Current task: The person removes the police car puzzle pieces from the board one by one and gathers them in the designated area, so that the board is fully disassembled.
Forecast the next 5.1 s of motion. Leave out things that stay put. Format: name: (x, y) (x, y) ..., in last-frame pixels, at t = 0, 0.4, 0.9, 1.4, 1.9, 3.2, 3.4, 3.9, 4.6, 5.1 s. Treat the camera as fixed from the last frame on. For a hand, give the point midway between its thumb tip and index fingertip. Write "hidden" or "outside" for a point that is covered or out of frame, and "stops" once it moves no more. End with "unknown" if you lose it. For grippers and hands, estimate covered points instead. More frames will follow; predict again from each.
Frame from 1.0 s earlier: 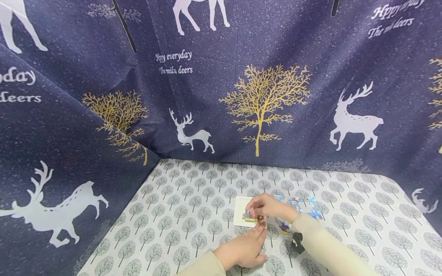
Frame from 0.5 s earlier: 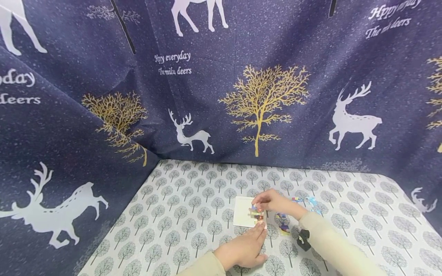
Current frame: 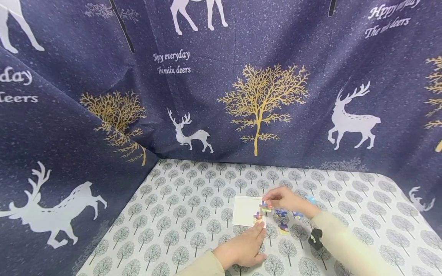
puzzle piece with dark and yellow print: (266, 208) (277, 209) (291, 212) (300, 222) (301, 229) stops
right hand: (265, 203) (275, 204) (290, 209) (299, 219) (300, 228) (298, 227) (298, 226) (290, 219) (271, 212) (260, 214)

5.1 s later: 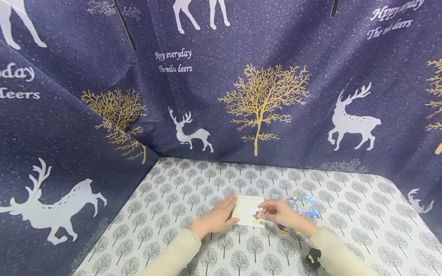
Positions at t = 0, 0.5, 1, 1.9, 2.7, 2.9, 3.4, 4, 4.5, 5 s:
puzzle piece with purple, red and yellow print: (258, 218) (258, 217) (258, 217) (258, 216) (257, 216) (259, 213) (276, 209) (302, 215) (317, 226) (319, 228)
right hand: (260, 214) (256, 217) (257, 220) (257, 219) (257, 214) (259, 211) (276, 206) (303, 211) (317, 223) (320, 226)

